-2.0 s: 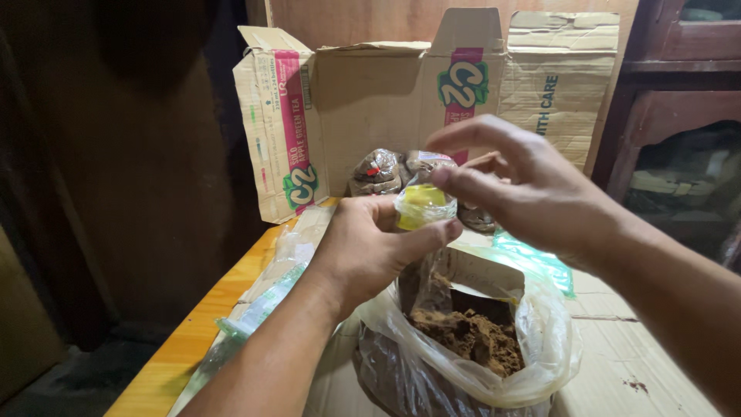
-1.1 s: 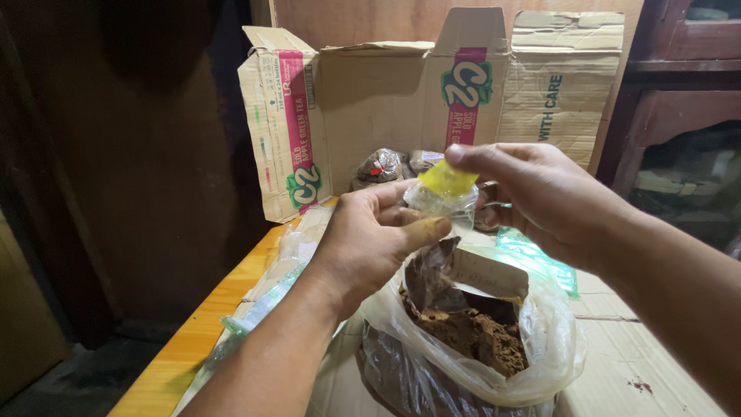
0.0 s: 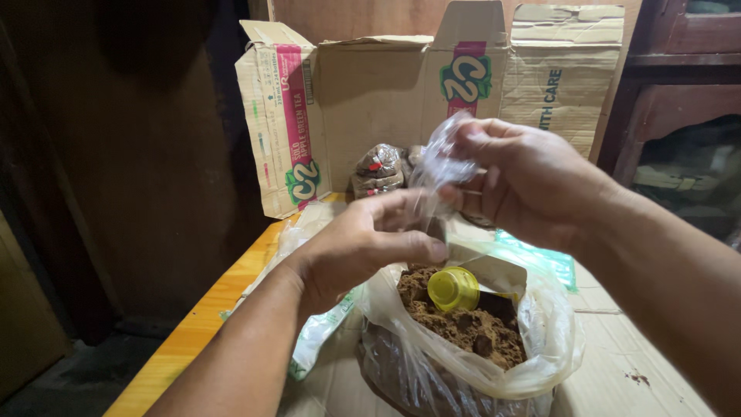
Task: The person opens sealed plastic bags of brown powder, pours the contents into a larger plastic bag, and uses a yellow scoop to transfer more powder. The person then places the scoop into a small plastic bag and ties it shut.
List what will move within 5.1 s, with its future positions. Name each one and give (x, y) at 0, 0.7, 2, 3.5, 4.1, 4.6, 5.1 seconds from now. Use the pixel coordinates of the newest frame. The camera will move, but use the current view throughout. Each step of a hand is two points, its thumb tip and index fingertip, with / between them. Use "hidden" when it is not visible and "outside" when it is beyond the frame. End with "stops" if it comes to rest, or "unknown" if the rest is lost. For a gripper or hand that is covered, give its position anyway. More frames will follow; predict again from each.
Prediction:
small clear bag of brown powder: (433, 199) (485, 237) (454, 183) (455, 259) (472, 249) (473, 229) (417, 231)
left hand: (439, 251)/(451, 204) (463, 242)/(460, 227) (431, 216)/(437, 207) (440, 228)/(505, 264) (472, 199)/(476, 257) (474, 192)/(469, 249) (422, 180)/(410, 234)
right hand: (471, 128)/(446, 142) (459, 149)/(445, 135) (467, 150)/(444, 162) (448, 164)/(410, 211) (468, 133)/(409, 176) (455, 138)/(387, 198) (465, 150)/(438, 181)

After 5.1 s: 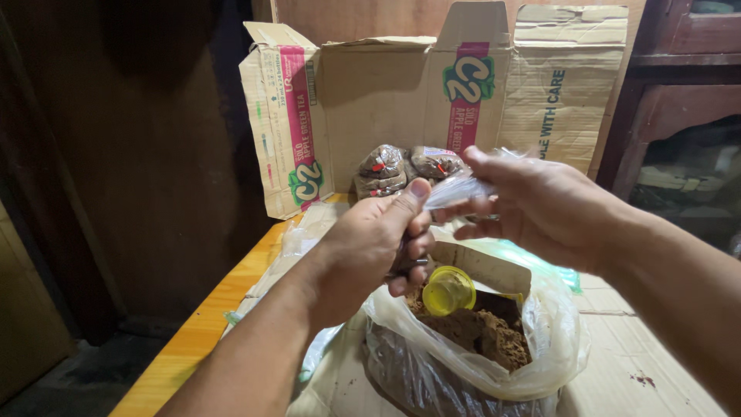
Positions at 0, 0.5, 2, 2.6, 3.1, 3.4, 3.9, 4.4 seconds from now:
small clear bag of brown powder: (419, 232) (410, 240) (418, 228) (426, 243) (533, 91) (445, 207) (481, 219) (439, 220)
left hand: (424, 180)/(412, 234) (423, 180)/(409, 233) (452, 167)/(429, 219) (456, 203)/(452, 209) (439, 122)/(462, 116) (438, 151)/(459, 154) (451, 181)/(462, 186) (430, 174)/(441, 178)
right hand: (468, 149)/(440, 181) (446, 200)/(438, 225) (510, 151)/(458, 159) (496, 129)/(502, 154) (469, 164)/(454, 198) (486, 152)/(462, 172) (464, 165)/(450, 165) (459, 178)/(446, 179)

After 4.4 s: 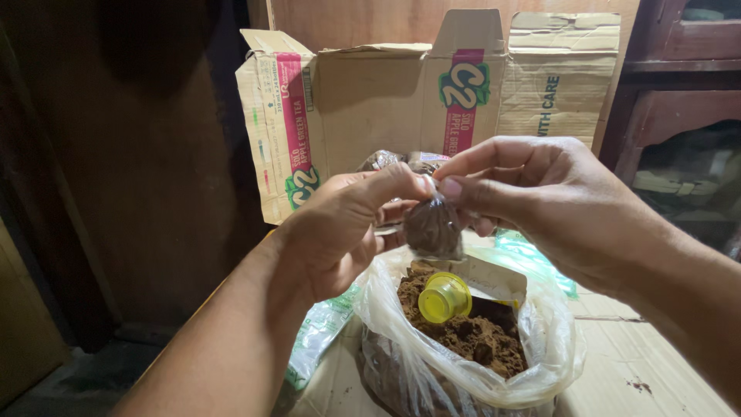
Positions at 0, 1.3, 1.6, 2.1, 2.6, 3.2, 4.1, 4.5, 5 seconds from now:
small clear bag of brown powder: (433, 226) (447, 216) (443, 222) (434, 228) (437, 188) (384, 213) (358, 244) stops
left hand: (423, 181)/(435, 185) (425, 163)/(438, 180) (393, 158)/(413, 182) (397, 168)/(409, 190) (422, 194)/(421, 210) (367, 217)/(370, 228) (300, 255)/(298, 237) (357, 227)/(355, 226) (309, 286)/(306, 258)
right hand: (452, 185)/(440, 186) (455, 184)/(443, 174) (446, 199)/(438, 183) (457, 205)/(439, 195) (466, 200)/(451, 175) (462, 212)/(454, 197) (473, 215)/(456, 212) (471, 215)/(460, 222) (491, 259)/(489, 259)

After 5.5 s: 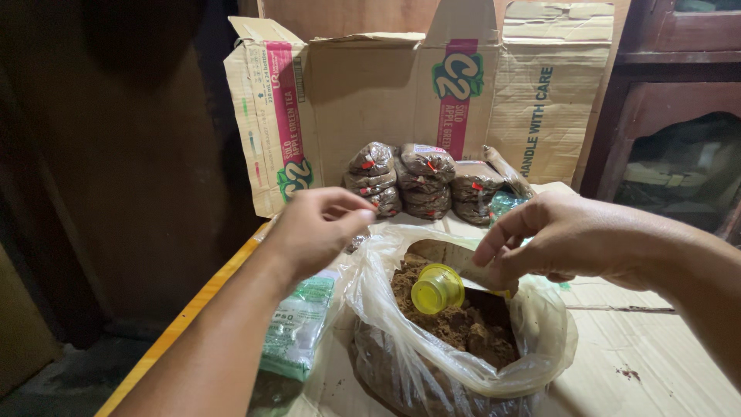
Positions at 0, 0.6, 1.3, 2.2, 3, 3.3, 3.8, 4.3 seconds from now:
green-printed pack of plastic bags: (292, 324) (292, 324) (292, 324) (292, 324) (273, 337) (257, 352) (251, 345) (315, 293)
left hand: (366, 219)/(368, 215) (341, 220)/(339, 232) (319, 282)/(323, 257) (335, 292)/(332, 287) (316, 225)/(320, 229) (303, 229)/(307, 240) (270, 317)/(261, 317) (326, 221)/(342, 226)
right hand: (487, 276)/(485, 266) (492, 239)/(496, 239) (471, 235)/(478, 238) (455, 232)/(459, 243) (452, 233)/(456, 238) (443, 231)/(446, 241) (443, 232)/(446, 237) (358, 211)/(358, 187)

